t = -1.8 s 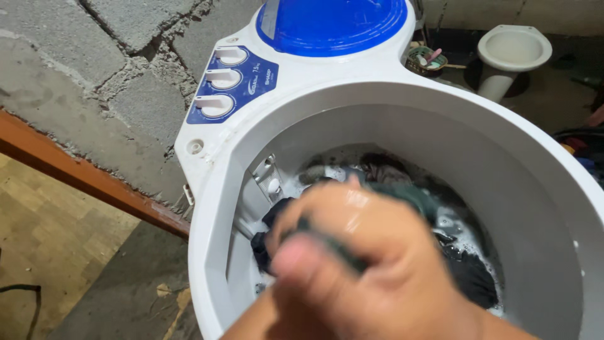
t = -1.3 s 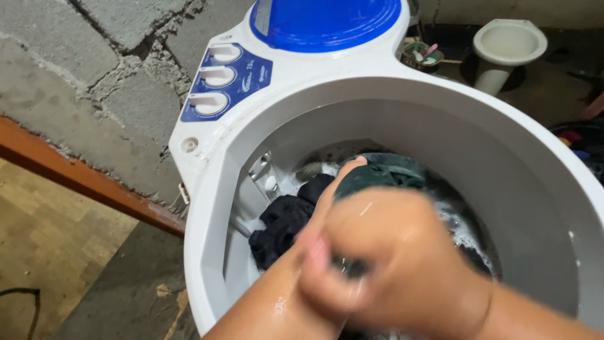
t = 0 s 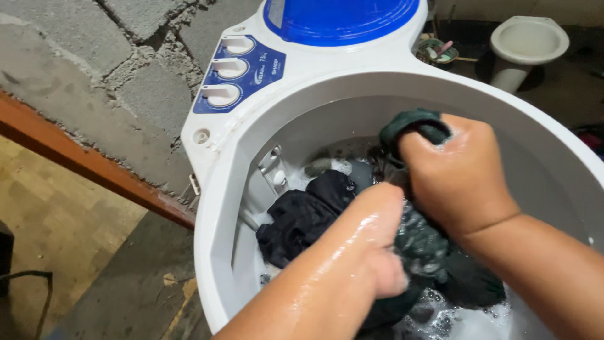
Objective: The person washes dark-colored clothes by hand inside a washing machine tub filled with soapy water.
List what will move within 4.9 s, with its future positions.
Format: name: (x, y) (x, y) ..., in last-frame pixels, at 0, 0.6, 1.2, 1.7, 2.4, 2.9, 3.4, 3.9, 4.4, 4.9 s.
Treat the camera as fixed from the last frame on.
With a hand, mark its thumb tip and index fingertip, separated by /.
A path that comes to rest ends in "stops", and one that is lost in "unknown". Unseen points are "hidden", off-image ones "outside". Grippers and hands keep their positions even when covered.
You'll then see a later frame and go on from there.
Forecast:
dark green garment: (417, 227) (389, 226) (449, 155) (405, 262) (364, 239) (404, 163) (359, 164) (408, 263) (408, 262) (360, 183)
left hand: (375, 174)/(407, 188) (388, 152)/(402, 175) (340, 133)/(376, 139) (393, 159)/(416, 177) (387, 134)/(388, 154) (394, 211)/(352, 171) (223, 53)/(311, 69) (362, 166)/(392, 179) (404, 210)/(432, 245) (303, 94)/(359, 121)
right hand: (388, 141)/(384, 151) (415, 177)/(417, 158) (559, 13)/(475, 36) (372, 159)/(369, 170) (386, 216)/(379, 197) (439, 80)/(421, 80) (432, 143)/(424, 144) (359, 151)/(370, 163) (403, 154)/(414, 174) (397, 233)/(394, 214)

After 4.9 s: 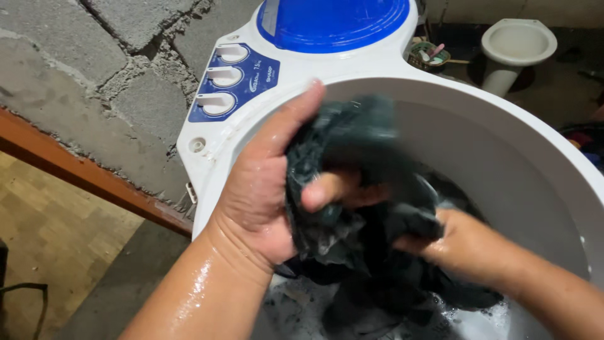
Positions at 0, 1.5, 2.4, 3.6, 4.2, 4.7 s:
dark green garment: (359, 184) (359, 222) (370, 223) (370, 217) (409, 234) (390, 193)
left hand: (302, 96)/(357, 123) (334, 132)/(370, 159) (358, 182)/(387, 197) (347, 175)/(378, 184) (382, 163)/(428, 188) (235, 119)/(347, 121)
right hand: (396, 234)/(393, 216) (374, 199)/(371, 214) (341, 195)/(350, 237) (321, 204)/(355, 234) (427, 160)/(431, 185) (523, 126)/(497, 137)

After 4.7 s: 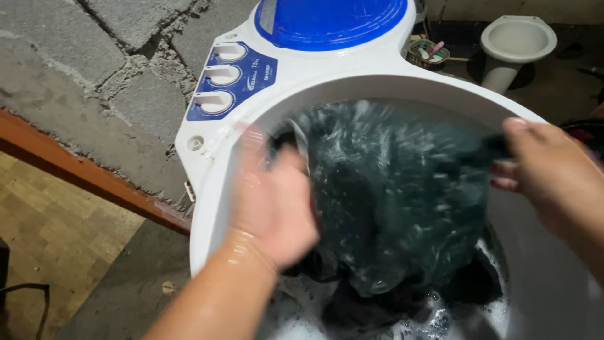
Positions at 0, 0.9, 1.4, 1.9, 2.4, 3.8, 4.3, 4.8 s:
dark green garment: (392, 194) (418, 229) (389, 209) (377, 211) (376, 229) (419, 208) (343, 153) (360, 254)
left hand: (234, 119)/(348, 121) (352, 196)/(370, 212) (374, 166)/(416, 201) (238, 111)/(370, 155) (302, 145)/(394, 168) (332, 126)/(425, 166) (135, 47)/(294, 21) (373, 188)/(418, 203)
right hand: (527, 125)/(500, 136) (282, 242)/(332, 265) (298, 262)/(341, 284) (473, 141)/(473, 166) (422, 169)/(393, 134) (456, 149)/(458, 172) (417, 229)/(408, 221) (308, 223)/(337, 245)

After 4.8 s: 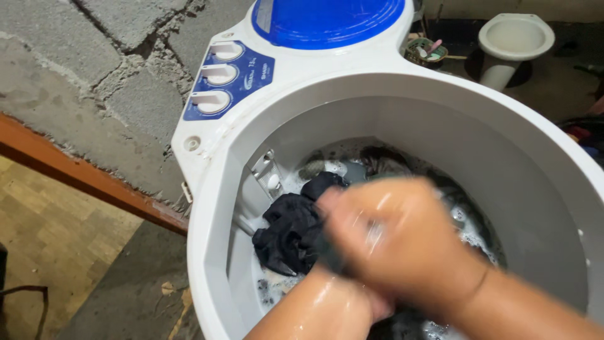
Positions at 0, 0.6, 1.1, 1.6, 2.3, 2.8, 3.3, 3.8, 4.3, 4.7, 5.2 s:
dark green garment: (363, 250) (413, 228) (373, 180) (418, 248) (378, 205) (361, 220) (362, 217) (373, 198) (359, 184) (389, 236) (385, 230)
left hand: (376, 184)/(422, 200) (378, 156)/(425, 178) (212, 82)/(315, 70) (362, 174)/(399, 188) (357, 117)/(377, 137) (341, 156)/(385, 172) (376, 178)/(417, 203) (305, 76)/(433, 103) (335, 149)/(380, 164) (376, 182)/(415, 194) (343, 156)/(388, 191)
right hand: (312, 219)/(341, 240) (430, 149)/(429, 161) (437, 182)/(419, 165) (373, 175)/(387, 190) (406, 210)/(390, 177) (273, 243)/(287, 233) (330, 246)/(329, 232) (406, 220)/(392, 231) (432, 110)/(357, 147) (362, 175)/(366, 204) (405, 175)/(414, 143)

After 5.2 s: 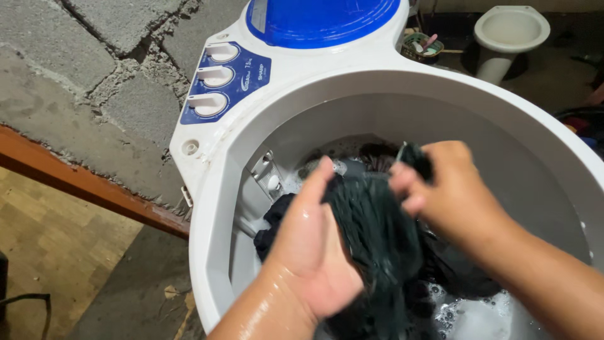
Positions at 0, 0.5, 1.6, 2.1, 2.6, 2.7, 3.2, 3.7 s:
dark green garment: (377, 231) (328, 190) (388, 209) (368, 229) (370, 202) (380, 188) (386, 200) (368, 207)
left hand: (332, 159)/(377, 192) (222, 88)/(311, 77) (371, 201)/(376, 210) (373, 168)/(380, 187) (352, 188)/(379, 198) (358, 192)/(381, 201) (356, 197)/(366, 200) (358, 140)/(371, 156)
right hand: (396, 175)/(403, 142) (394, 260)/(396, 258) (286, 256)/(319, 274) (393, 215)/(379, 223) (280, 251)/(296, 277) (285, 268)/(324, 276) (323, 217)/(332, 226) (393, 183)/(399, 198)

